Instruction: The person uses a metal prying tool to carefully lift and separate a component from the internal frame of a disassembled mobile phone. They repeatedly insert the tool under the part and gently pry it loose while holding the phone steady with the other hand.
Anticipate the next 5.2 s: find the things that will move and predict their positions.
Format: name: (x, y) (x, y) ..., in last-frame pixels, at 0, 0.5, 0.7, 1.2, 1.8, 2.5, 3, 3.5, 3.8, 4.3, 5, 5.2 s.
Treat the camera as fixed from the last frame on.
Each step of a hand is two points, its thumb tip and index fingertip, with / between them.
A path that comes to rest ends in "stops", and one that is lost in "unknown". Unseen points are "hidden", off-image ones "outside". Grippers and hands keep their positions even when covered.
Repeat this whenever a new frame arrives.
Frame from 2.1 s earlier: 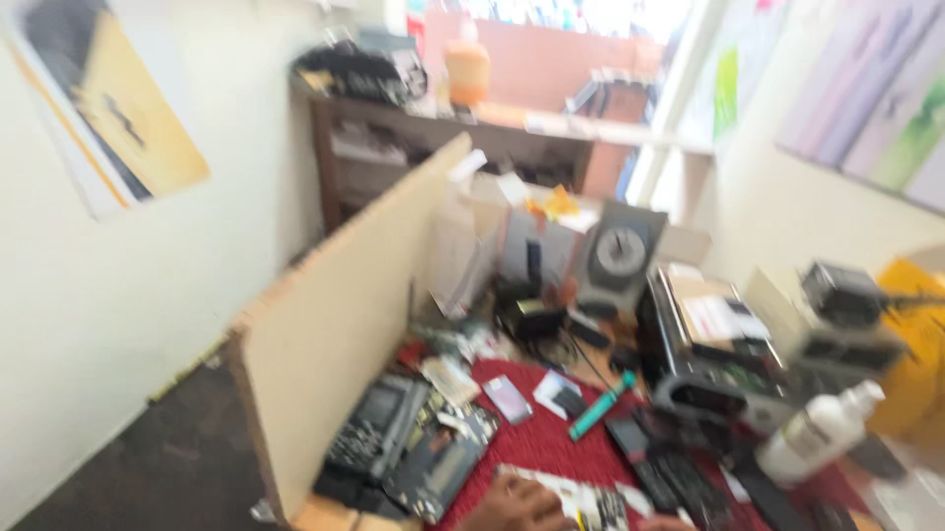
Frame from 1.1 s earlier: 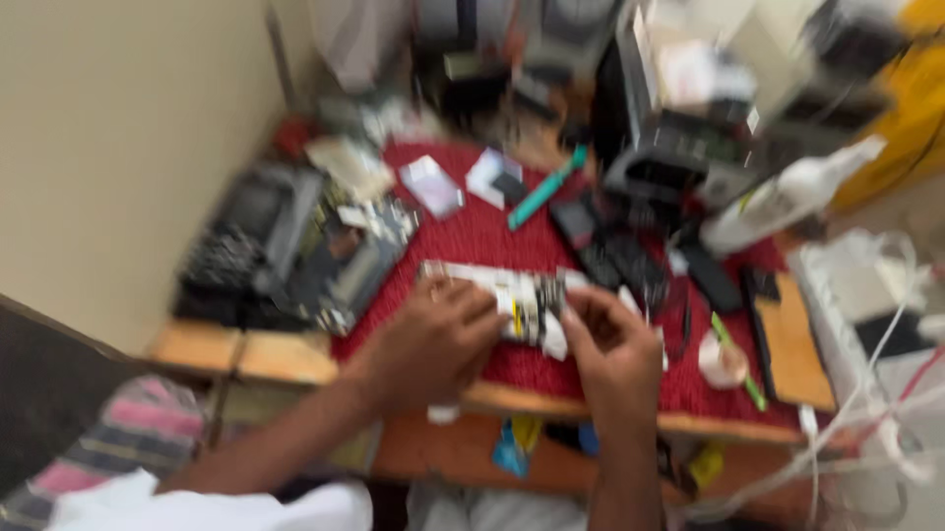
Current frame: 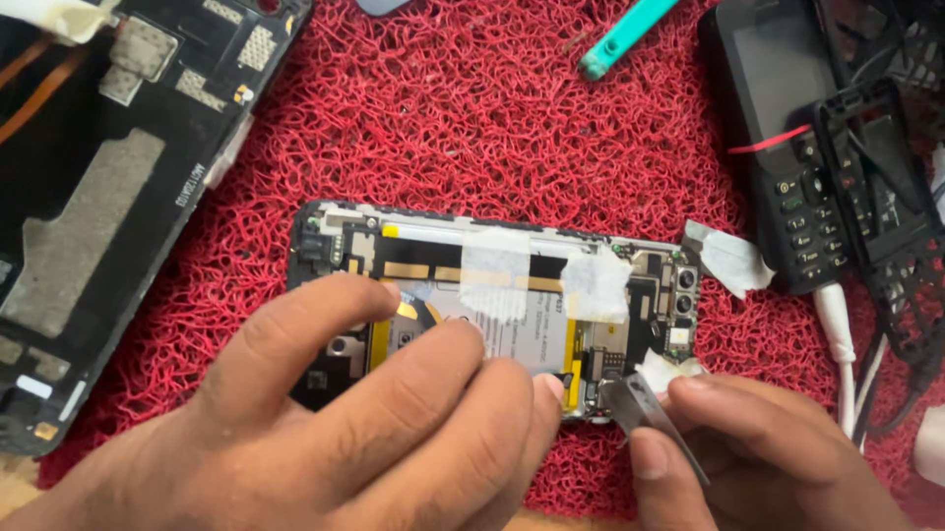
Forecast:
opened smartphone with exposed battery: (492, 317) (487, 319) (489, 314) (486, 311) (484, 311) (483, 311) (483, 311) (480, 310) (474, 307) (469, 305) (475, 306) (485, 306)
flat metal prying blade: (653, 420) (655, 425) (656, 423) (654, 417) (653, 422) (646, 425) (642, 426) (647, 444) (796, 440) (776, 437) (690, 423) (680, 421)
left hand: (473, 428)/(532, 397) (471, 425)/(538, 396) (480, 425)/(532, 390) (475, 419)/(533, 378) (479, 418)/(535, 384) (474, 421)/(524, 387) (490, 429)/(518, 390) (493, 431)/(513, 386) (495, 426)/(519, 392) (494, 407)/(531, 383) (482, 412)/(509, 379) (468, 417)/(516, 382)
right hand: (648, 431)/(706, 388) (656, 428)/(709, 395) (652, 426)/(707, 393) (647, 418)/(712, 392) (648, 421)/(710, 405) (642, 422)/(706, 399) (641, 424)/(702, 403) (634, 429)/(678, 385) (731, 426)/(789, 408) (742, 433)/(789, 413) (662, 388)/(708, 404) (631, 411)/(661, 413)

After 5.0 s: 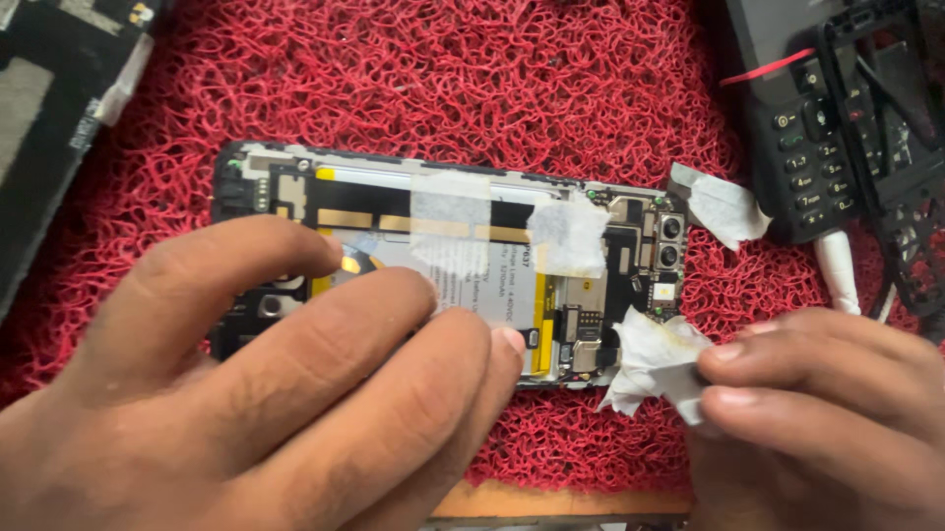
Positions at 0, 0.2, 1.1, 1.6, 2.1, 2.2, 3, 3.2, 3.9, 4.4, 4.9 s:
opened smartphone with exposed battery: (449, 270) (460, 270) (466, 269) (464, 269) (463, 269) (464, 270) (465, 269) (468, 272) (481, 275) stops
flat metal prying blade: (684, 389) (673, 388) (649, 348) (636, 327) (623, 321) (625, 324) (624, 339) (615, 336) (620, 330) (619, 332) (615, 351)
left hand: (459, 382)/(486, 346) (445, 388)/(494, 349) (466, 404)/(476, 386) (466, 407)/(482, 389) (468, 400)/(470, 357) (472, 409)/(480, 354) (451, 381)/(471, 371) (448, 386)/(473, 368) (479, 415)/(468, 399) (486, 400)/(484, 390) (506, 427)/(502, 383)
right hand: (656, 355)/(702, 369) (622, 380)/(651, 379) (657, 332)/(705, 303) (639, 337)/(658, 285) (606, 325)/(631, 280) (603, 326)/(628, 278) (609, 355)/(640, 311) (610, 358)/(644, 320) (620, 353)/(659, 328) (623, 366)/(652, 334) (614, 405)/(635, 367)

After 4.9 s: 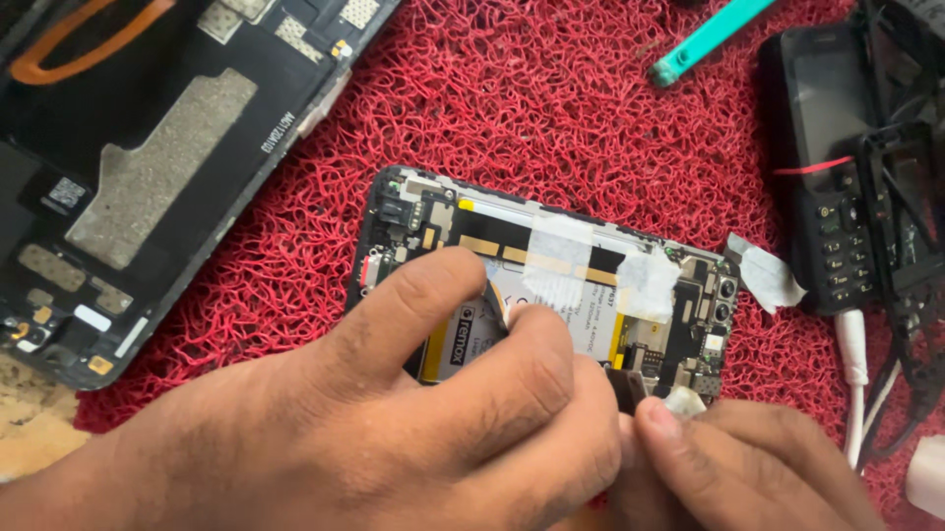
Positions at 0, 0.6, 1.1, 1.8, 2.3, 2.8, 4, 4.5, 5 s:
opened smartphone with exposed battery: (543, 305) (545, 308) (545, 306) (549, 307) (539, 304) (534, 295) (586, 165) (572, 223) (545, 379)
flat metal prying blade: (629, 389) (639, 389) (641, 387) (645, 392) (628, 384) (692, 397) hidden (669, 210) (651, 376)
left hand: (549, 448)/(548, 406) (543, 438)/(556, 407) (547, 441)/(554, 406) (561, 444)/(551, 399) (540, 457)/(516, 415) (512, 450)/(515, 381) (528, 187)/(566, 185) (539, 233)/(537, 214) (553, 501)/(508, 388)
right hand: (620, 440)/(651, 407) (625, 415)/(661, 408) (631, 415)/(667, 398) (643, 470)/(663, 420) (619, 436)/(643, 394) (685, 405)/(751, 377) unknown

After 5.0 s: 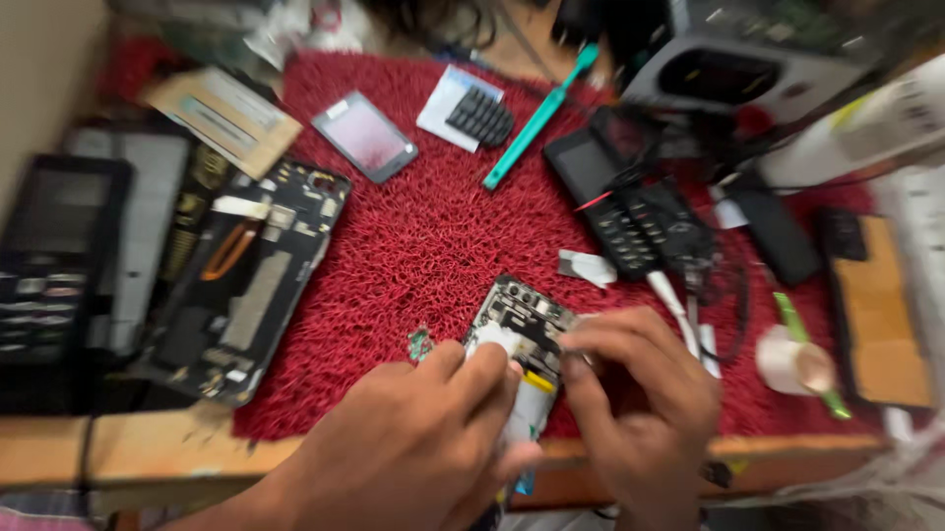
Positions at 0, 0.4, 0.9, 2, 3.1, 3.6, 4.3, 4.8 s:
opened smartphone with exposed battery: (509, 383) (527, 392) (522, 380) (531, 357) (533, 351) stops
flat metal prying blade: (582, 360) (604, 443) (592, 419) (623, 435) (613, 420) (606, 411) stops
left hand: (535, 466)/(489, 399) (512, 445)/(494, 406) (532, 443)/(502, 408) (518, 433)/(514, 406) (518, 436)/(512, 405) (520, 430)/(508, 408) (515, 431)/(498, 406) (519, 421)/(505, 404)
right hand: (571, 353)/(573, 335) (584, 455)/(587, 415) (582, 434)/(578, 393) (630, 464)/(622, 415) (592, 431)/(602, 390) (581, 415)/(604, 393) (583, 413)/(595, 390) (585, 413)/(603, 391)

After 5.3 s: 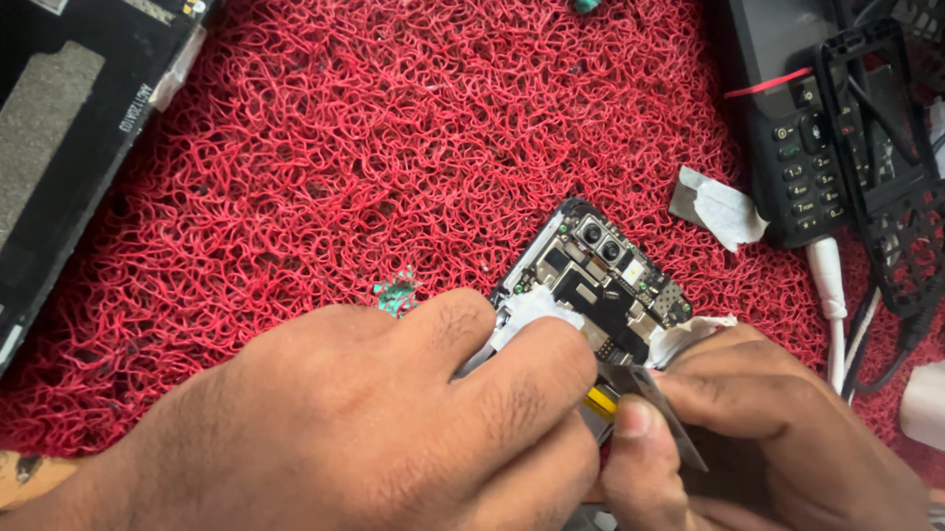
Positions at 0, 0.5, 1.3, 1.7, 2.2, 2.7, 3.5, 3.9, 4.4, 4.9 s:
flat metal prying blade: (654, 410) (643, 412) (646, 410) (644, 400) (645, 405) (644, 399) (637, 393) stops
left hand: (516, 447)/(523, 395) (533, 447)/(532, 404) (538, 429)/(505, 391) (522, 430)/(498, 387) (512, 435)/(515, 391) (506, 446)/(528, 393) (501, 445)/(523, 395) (497, 448)/(524, 395) (497, 454)/(526, 393) (491, 457)/(507, 393)
right hand: (619, 404)/(660, 381) (607, 402)/(640, 384) (617, 406)/(656, 381) (603, 398)/(647, 381) (608, 403)/(648, 378) (608, 392)/(627, 364) (603, 388)/(621, 358) (603, 388)/(618, 357) (597, 389)/(621, 359) (592, 388)/(619, 359)

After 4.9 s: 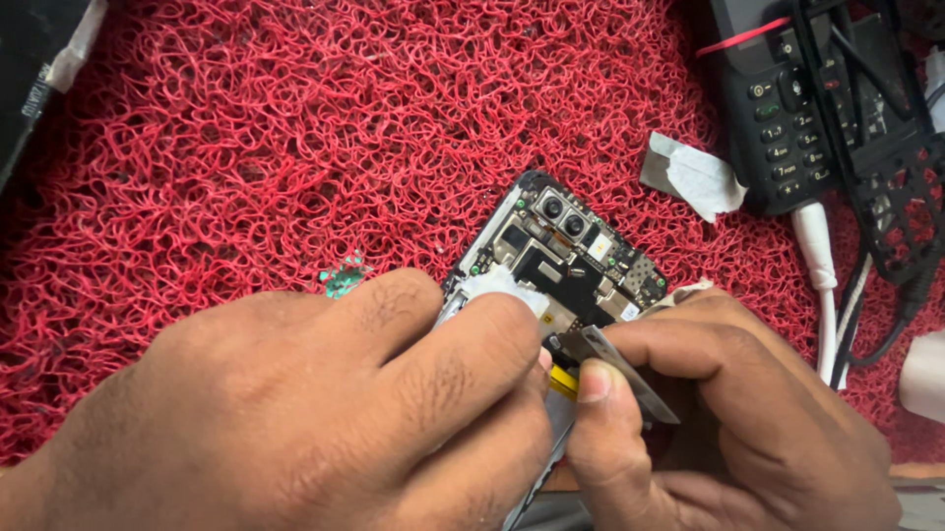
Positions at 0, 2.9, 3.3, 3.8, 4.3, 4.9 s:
opened smartphone with exposed battery: (542, 305) hidden (463, 325) (503, 353) stops
flat metal prying blade: (620, 370) hidden (561, 231) (561, 334) stops

